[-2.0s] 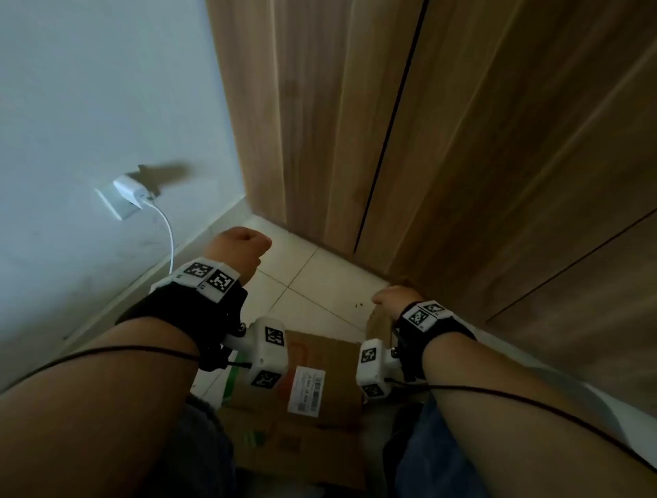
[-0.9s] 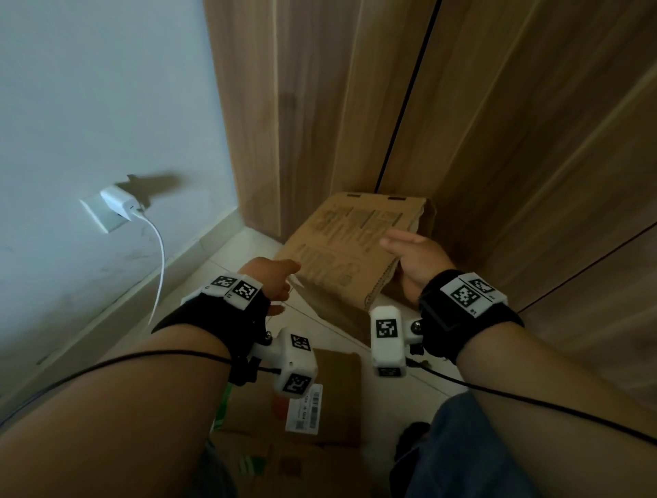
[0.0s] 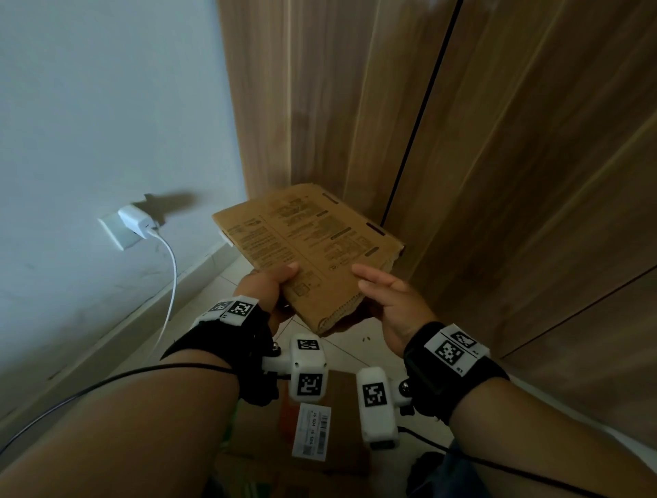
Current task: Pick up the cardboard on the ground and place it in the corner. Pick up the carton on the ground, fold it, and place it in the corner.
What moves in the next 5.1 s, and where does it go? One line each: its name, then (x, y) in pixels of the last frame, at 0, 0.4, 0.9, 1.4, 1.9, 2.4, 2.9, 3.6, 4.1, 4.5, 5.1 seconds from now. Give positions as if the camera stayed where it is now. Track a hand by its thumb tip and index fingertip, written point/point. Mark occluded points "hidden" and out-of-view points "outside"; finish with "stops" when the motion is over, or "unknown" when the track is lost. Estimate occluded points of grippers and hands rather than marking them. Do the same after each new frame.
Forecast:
brown cardboard with printed text: (310, 246) (297, 238) (315, 241) (293, 230) (277, 233) (264, 254) (253, 267) (261, 269) stops
brown carton with green tape: (296, 450) (296, 450) (296, 450) (296, 450) (296, 450) (296, 450) (296, 450) (296, 450) (298, 409) (298, 415) (299, 338)
left hand: (297, 271)/(294, 264) (275, 263)/(274, 249) (281, 270)/(286, 255) (265, 257)/(268, 246) (274, 264)/(265, 270) (258, 298)/(260, 303) (248, 316)/(243, 314) (253, 316)/(247, 322) (256, 351)/(249, 354) (251, 375)/(247, 376) (243, 317)/(238, 319)
right hand: (359, 286)/(351, 269) (389, 274)/(410, 247) (402, 270)/(392, 263) (395, 255)/(373, 257) (332, 278)/(329, 270) (311, 296)/(310, 290) (292, 301)/(294, 295) (302, 308)/(311, 318) (320, 373)/(327, 365) (313, 373)/(319, 370) (339, 300)/(343, 303)

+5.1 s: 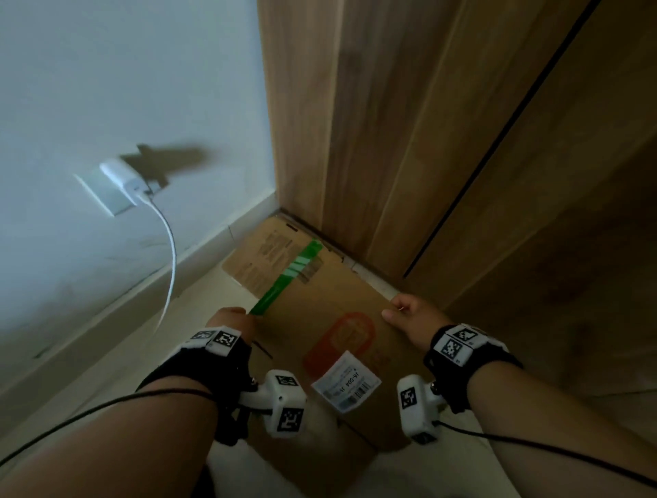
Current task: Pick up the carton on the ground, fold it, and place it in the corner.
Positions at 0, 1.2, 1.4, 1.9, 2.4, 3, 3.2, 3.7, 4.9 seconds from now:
brown carton with green tape: (323, 365) (349, 270) (332, 274) (255, 221) (345, 234) (352, 234) (349, 234) (313, 260) (335, 298)
left hand: (253, 317)/(248, 315) (316, 303)/(316, 255) (293, 284)/(298, 256) (246, 240)/(231, 227) (310, 268)/(309, 223) (319, 332)/(303, 213) (304, 299)/(291, 246) (269, 270)/(273, 233) (253, 267)/(264, 242)
right hand: (379, 310)/(384, 313) (406, 255)/(404, 257) (378, 258)/(375, 251) (323, 344)/(337, 239) (400, 242)/(405, 218) (424, 235)/(425, 216) (416, 235)/(419, 214) (300, 299)/(330, 229) (389, 266)/(366, 256)

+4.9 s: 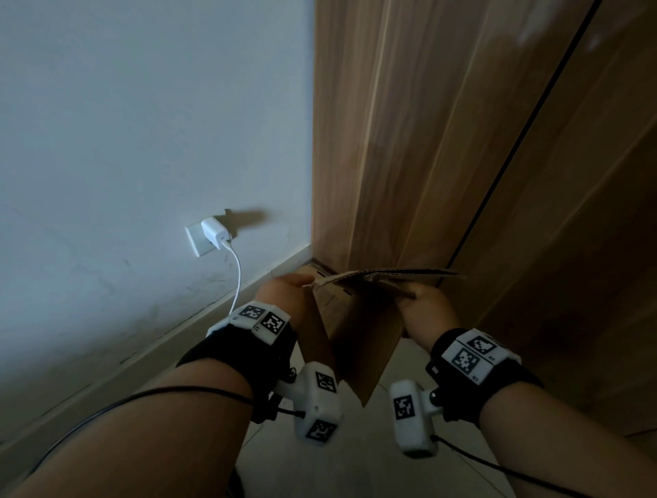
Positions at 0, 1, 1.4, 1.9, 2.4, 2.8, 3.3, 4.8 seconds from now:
brown carton with green tape: (361, 313) (352, 266) (354, 266) (337, 249) (328, 282) (331, 293) (348, 282) (370, 210)
left hand: (308, 290)/(314, 276) (250, 269)/(245, 271) (275, 265)/(273, 278) (267, 276)/(258, 276) (247, 293)/(231, 278) (237, 305)/(230, 277) (291, 294)/(285, 270) (333, 248)/(340, 282)
right hand: (398, 295)/(383, 289) (440, 283)/(440, 265) (444, 284)/(442, 262) (443, 256)/(431, 265) (427, 298)/(438, 291) (424, 296)/(458, 272) (396, 279)/(416, 238) (381, 268)/(376, 246)

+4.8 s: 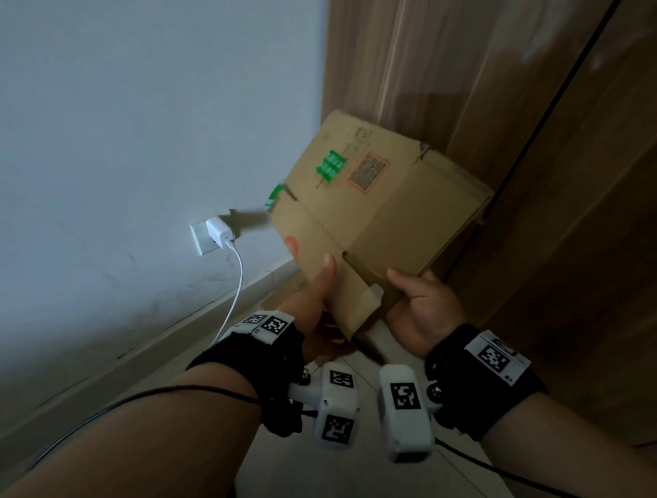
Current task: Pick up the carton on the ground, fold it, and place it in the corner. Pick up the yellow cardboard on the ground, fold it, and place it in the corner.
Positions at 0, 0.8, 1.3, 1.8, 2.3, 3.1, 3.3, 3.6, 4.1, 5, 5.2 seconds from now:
brown carton with green tape: (375, 216) (321, 245) (332, 294) (321, 312) (316, 302) stops
yellow-taped cardboard: hidden hidden hidden hidden hidden outside outside outside outside (584, 487) (568, 456)
left hand: (338, 251)/(341, 285) (324, 274)/(309, 263) (306, 310)/(296, 313) (293, 331)/(284, 333) (301, 334)/(296, 337) (390, 321)/(394, 323) (441, 339)/(439, 339) (493, 372)/(497, 373) (521, 392)/(531, 397) (517, 385)/(527, 387) (513, 375)/(516, 379)
right hand: (383, 272)/(379, 251) (361, 300)/(355, 300) (369, 328)/(368, 315) (349, 339)/(350, 332) (342, 339)/(363, 346) (442, 339)/(451, 333) (528, 395)/(537, 394) (582, 496)/outside outside (621, 488)/(623, 484) (630, 449)/(614, 431)

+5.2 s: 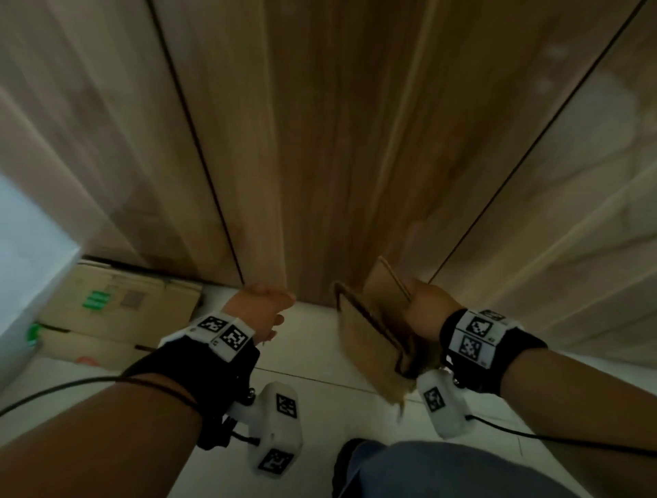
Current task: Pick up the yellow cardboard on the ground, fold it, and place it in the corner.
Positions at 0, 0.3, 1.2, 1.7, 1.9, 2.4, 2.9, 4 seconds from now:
yellow-taped cardboard: (380, 331) (274, 293) outside outside outside outside outside (122, 312)
left hand: (293, 301)/(298, 303) (199, 284)/(206, 301) outside outside outside outside outside (104, 350)/(100, 344)
right hand: (404, 306)/(397, 294) (304, 266)/(288, 243) (105, 209)/(127, 159) (70, 222)/(60, 244) (85, 255)/(116, 251) (28, 299)/outside (93, 296)/(126, 235) (165, 338)/(185, 312)

